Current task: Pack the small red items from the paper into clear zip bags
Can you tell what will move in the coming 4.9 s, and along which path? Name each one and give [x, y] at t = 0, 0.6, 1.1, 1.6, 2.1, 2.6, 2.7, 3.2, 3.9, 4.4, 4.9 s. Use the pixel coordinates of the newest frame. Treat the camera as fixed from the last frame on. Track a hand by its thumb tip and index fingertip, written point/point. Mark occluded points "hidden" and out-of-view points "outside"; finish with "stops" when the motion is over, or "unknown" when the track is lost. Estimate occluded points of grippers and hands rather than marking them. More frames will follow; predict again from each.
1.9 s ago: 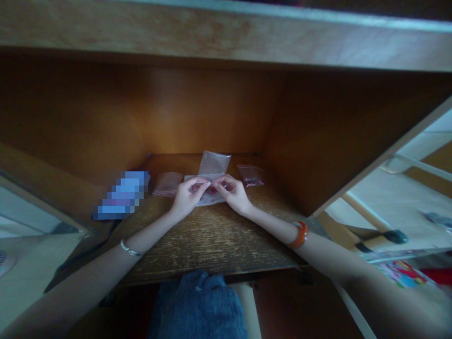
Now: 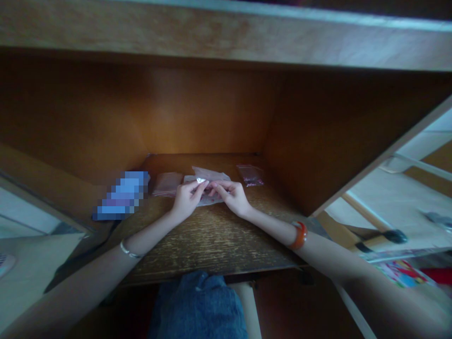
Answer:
clear zip bag: [210, 176] [203, 164] [171, 177] [171, 182] stops
clear zip bag: [251, 175] [251, 175] [251, 175] [251, 175] [248, 175] [216, 186] [213, 188] [218, 201] [212, 202] [212, 196] [211, 201]
left hand: [207, 184]/[209, 188] [199, 180]/[197, 188] [163, 188]/[160, 192] [166, 183]/[160, 177] [198, 178]/[195, 176] [208, 181]/[209, 187] [209, 183]/[205, 193] [220, 201]/[213, 209] [214, 196]/[211, 209] [212, 198]/[208, 210] [209, 199]/[207, 211]
right hand: [213, 184]/[209, 191] [208, 179]/[208, 192] [175, 188]/[178, 196] unknown

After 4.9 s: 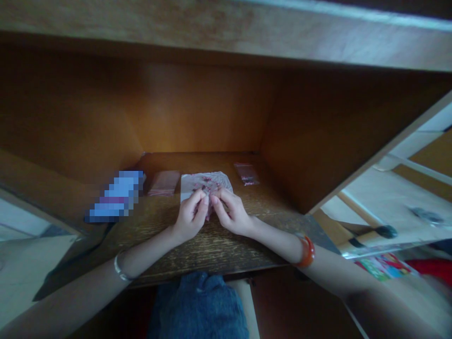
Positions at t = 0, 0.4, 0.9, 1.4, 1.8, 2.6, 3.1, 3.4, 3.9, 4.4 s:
clear zip bag: [210, 201] [206, 199] [215, 186] [215, 182] [216, 184] [219, 182] [216, 185] [217, 185] [212, 184] [212, 184]
left hand: [208, 198]/[206, 211] [201, 192]/[201, 205] [206, 194]/[212, 195] [209, 192]/[212, 178] [207, 193]/[214, 184] [210, 199]/[207, 183] [209, 198]/[208, 185] [209, 198]/[209, 186] [205, 196]/[202, 175] [213, 194]/[199, 167]
right hand: [213, 201]/[214, 210] [213, 201]/[214, 211] [214, 196]/[217, 205] [215, 186]/[217, 196] [215, 179]/[207, 189] [212, 188]/[215, 182] [213, 187]/[217, 178] [219, 183]/[221, 176] [216, 187]/[214, 179] [218, 184]/[215, 184]

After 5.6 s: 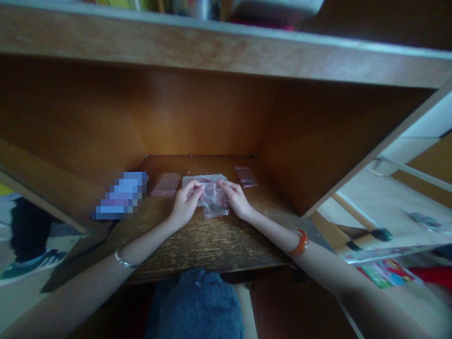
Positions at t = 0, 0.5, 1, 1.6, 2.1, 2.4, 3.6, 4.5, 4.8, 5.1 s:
clear zip bag: [214, 198] [221, 189] [210, 177] [206, 171] [205, 175] [204, 172] [205, 172] [202, 173] [208, 172] [208, 172]
left hand: [204, 186]/[202, 194] [214, 196]/[214, 199] [207, 188]/[206, 190] [207, 187]/[206, 191] [206, 187]/[206, 192] [206, 187]/[205, 193] [207, 188]/[207, 190] [207, 189]/[209, 190] [206, 186]/[205, 189] [205, 186]/[204, 189]
right hand: [217, 181]/[216, 193] [231, 174]/[226, 175] [215, 186]/[214, 188] [218, 182]/[217, 186] [219, 182]/[219, 185] [218, 182]/[218, 186] [214, 187]/[214, 189] [213, 188]/[213, 190] [216, 184]/[216, 187] [216, 184]/[215, 187]

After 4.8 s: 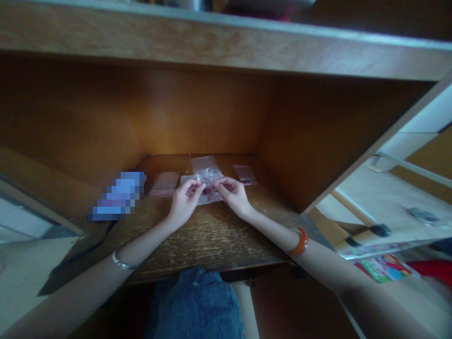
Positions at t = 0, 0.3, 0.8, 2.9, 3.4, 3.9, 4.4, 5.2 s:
clear zip bag: [206, 170] [206, 171] [206, 171] [160, 177] [158, 181] [164, 184] stops
small pale bead: [189, 154] [189, 154] [189, 154] [187, 153] [202, 168] hidden hidden hidden
left hand: [204, 185]/[203, 188] [203, 185]/[203, 188] [204, 185]/[203, 189] [187, 173]/[187, 177] [190, 179]/[192, 179] [174, 176]/[171, 172] stops
right hand: [215, 183]/[214, 186] [214, 183]/[214, 186] [215, 183]/[214, 186] [189, 151]/[192, 152] [200, 167]/[202, 169] [196, 179]/[197, 180] [211, 174]/[210, 175] [197, 178]/[192, 178]

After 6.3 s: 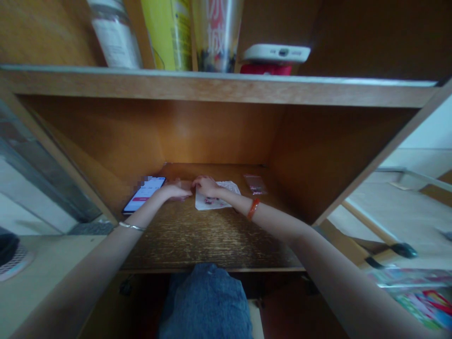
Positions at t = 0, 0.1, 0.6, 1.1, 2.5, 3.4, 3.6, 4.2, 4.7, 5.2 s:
clear zip bag with red beads: [255, 185] [255, 185] [255, 185] [253, 182] [223, 192] stops
right hand: [197, 187]/[192, 188] [197, 185]/[193, 187] [220, 179]/[217, 178] [254, 188]/[256, 189] [226, 191]/[222, 197] stops

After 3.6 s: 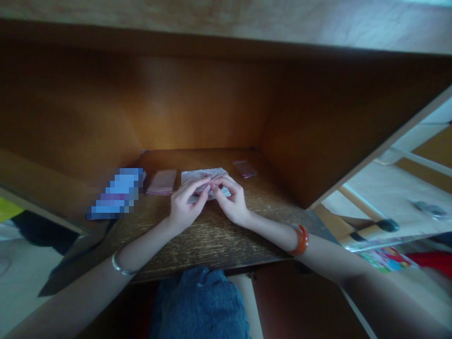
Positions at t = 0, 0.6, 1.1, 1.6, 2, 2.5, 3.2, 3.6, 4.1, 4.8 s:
clear zip bag with red beads: [211, 185] [211, 183] [210, 184] [211, 183] [212, 183] [211, 182] [217, 176] [219, 175] [216, 173] [214, 175]
left hand: [207, 190]/[211, 180] [207, 188]/[208, 180] [206, 188]/[209, 181] [207, 188]/[210, 185] [206, 188]/[209, 186] [207, 191]/[207, 196] [205, 186]/[203, 182] [200, 186]/[211, 181] [204, 186]/[211, 179] [207, 186]/[208, 175]
right hand: [213, 186]/[209, 190] [212, 186]/[208, 187] [213, 185]/[210, 186] [212, 187]/[211, 187] [213, 187]/[211, 189] [210, 191]/[210, 196] [211, 188]/[211, 189] [212, 188]/[209, 187] [210, 188]/[209, 189] [219, 170]/[220, 172]

